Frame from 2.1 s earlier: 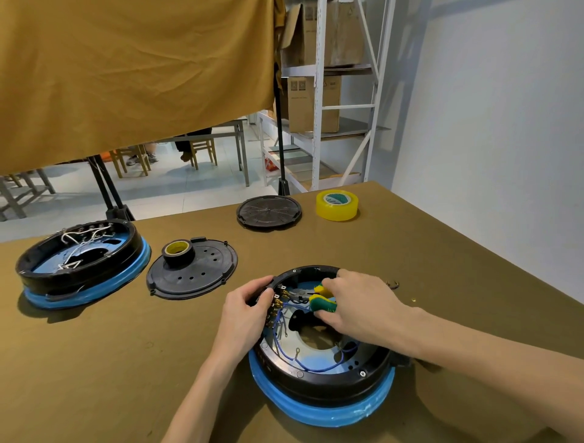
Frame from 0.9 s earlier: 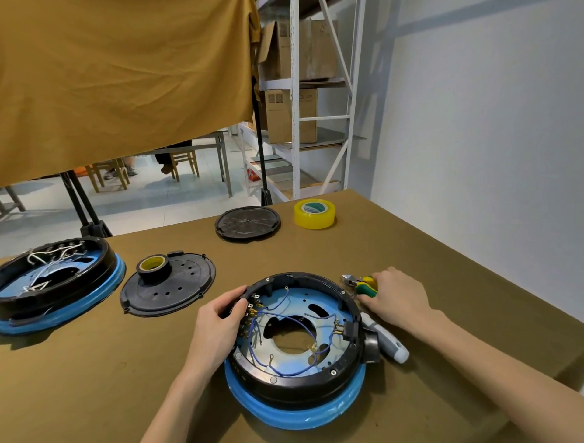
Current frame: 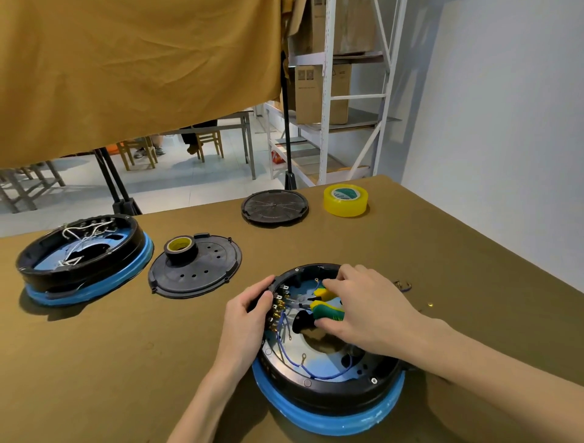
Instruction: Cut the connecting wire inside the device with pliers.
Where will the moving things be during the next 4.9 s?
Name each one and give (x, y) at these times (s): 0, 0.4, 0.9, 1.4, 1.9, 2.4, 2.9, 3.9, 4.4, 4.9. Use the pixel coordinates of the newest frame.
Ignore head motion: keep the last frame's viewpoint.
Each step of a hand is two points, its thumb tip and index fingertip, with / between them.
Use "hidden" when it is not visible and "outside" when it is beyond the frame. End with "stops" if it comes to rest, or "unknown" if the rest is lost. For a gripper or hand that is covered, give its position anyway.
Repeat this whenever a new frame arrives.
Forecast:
pliers with green and yellow handles: (321, 304) (316, 303) (307, 297) (311, 301) (310, 303) (309, 308) (313, 306) (312, 306) (310, 309) (311, 311)
right hand: (309, 315)/(317, 277) (303, 315)/(320, 290) (299, 309)/(317, 279) (302, 315)/(320, 288) (303, 315)/(320, 296) (301, 317)/(317, 295) (305, 316)/(324, 296) (298, 316)/(324, 298) (296, 316)/(320, 289) (295, 312)/(319, 291)

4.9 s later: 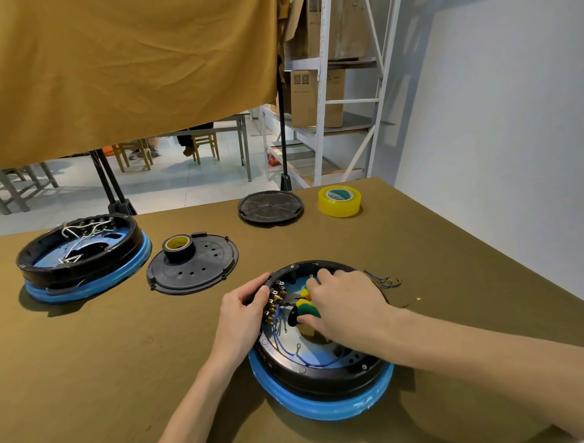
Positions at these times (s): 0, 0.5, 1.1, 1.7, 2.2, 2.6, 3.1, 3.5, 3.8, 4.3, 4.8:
pliers with green and yellow handles: (305, 304) (306, 307) (306, 304) (308, 301) (308, 300) (307, 301) (310, 299) (315, 301) (333, 285) (396, 257) (386, 261)
thin blue wire piece: hidden hidden hidden hidden hidden hidden hidden hidden (339, 314) (391, 277) (380, 275)
right hand: (290, 305)/(313, 286) (289, 313)/(317, 300) (290, 311)/(319, 299) (290, 309)/(319, 298) (291, 308)/(319, 295) (290, 309)/(321, 296) (292, 309)/(319, 297) (298, 309)/(323, 291) (316, 293)/(338, 286) (382, 257)/(408, 266) (387, 266)/(402, 256)

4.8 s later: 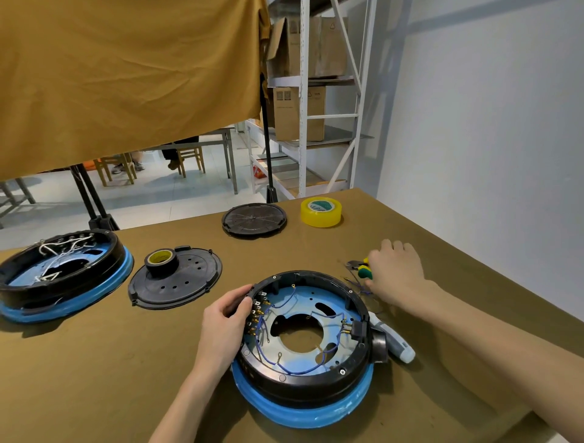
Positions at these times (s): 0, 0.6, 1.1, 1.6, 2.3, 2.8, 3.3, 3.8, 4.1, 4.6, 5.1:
pliers with green and yellow handles: (364, 269) (319, 269) (300, 316) (290, 312) (280, 310) (286, 314) (281, 322) (287, 320) (288, 319) (290, 320) (283, 322)
right hand: (365, 273)/(378, 263) (303, 282)/(317, 259) (287, 327)/(298, 295) (277, 325)/(292, 302) (273, 322)/(284, 292) (274, 325)/(286, 297) (278, 331)/(288, 304) (280, 326)/(293, 303) (280, 328)/(294, 309) (278, 329)/(298, 318) (275, 329)/(290, 303)

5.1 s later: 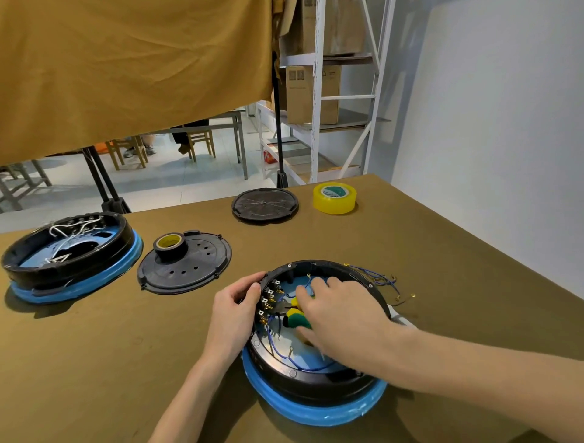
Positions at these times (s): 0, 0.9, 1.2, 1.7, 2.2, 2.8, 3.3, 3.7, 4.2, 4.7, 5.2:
pliers with green and yellow handles: (295, 312) (290, 313) (297, 309) (314, 309) (312, 321) (294, 323) (301, 320) (291, 320) (304, 325) stops
right hand: (287, 320)/(303, 293) (285, 317)/(304, 299) (285, 315)/(304, 294) (296, 320)/(314, 297) (294, 336)/(306, 305) (281, 331)/(305, 304) (286, 332)/(315, 313) (277, 331)/(307, 311) (286, 340)/(302, 319) (286, 334)/(308, 319) (286, 334)/(312, 325)

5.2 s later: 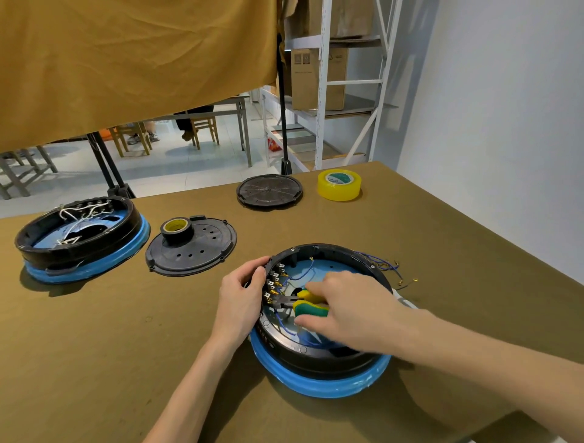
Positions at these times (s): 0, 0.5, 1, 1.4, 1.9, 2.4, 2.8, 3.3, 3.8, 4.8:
pliers with green and yellow handles: (308, 303) (307, 303) (309, 300) (308, 301) (307, 302) (312, 309) (354, 255) (404, 250) (391, 241) (384, 249)
right hand: (290, 313)/(315, 305) (289, 314)/(314, 306) (288, 311)/(312, 303) (288, 313)/(311, 301) (289, 314)/(316, 307) (294, 319)/(320, 313) (334, 265)/(344, 241) (385, 253)/(405, 257) (383, 256)/(390, 233) (368, 252)/(390, 255)

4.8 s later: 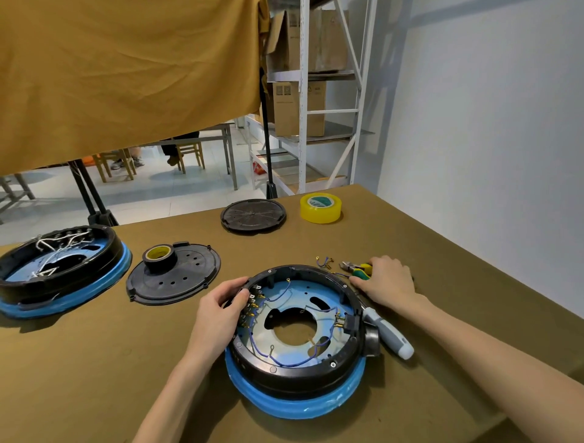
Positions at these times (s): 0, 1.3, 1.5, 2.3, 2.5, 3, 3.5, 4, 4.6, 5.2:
pliers with green and yellow handles: (360, 270) (366, 273) (366, 273) (366, 273) (362, 269) (356, 232) (296, 296) (283, 294) (284, 297) (288, 296)
right hand: (349, 273)/(370, 276) (263, 302)/(261, 305) (262, 301)/(263, 309) (332, 243)/(327, 242) (348, 275)/(371, 263) (339, 236)/(350, 248) (290, 305)/(311, 283) (282, 305)/(300, 288) (278, 310)/(296, 290) (303, 302)/(305, 290)

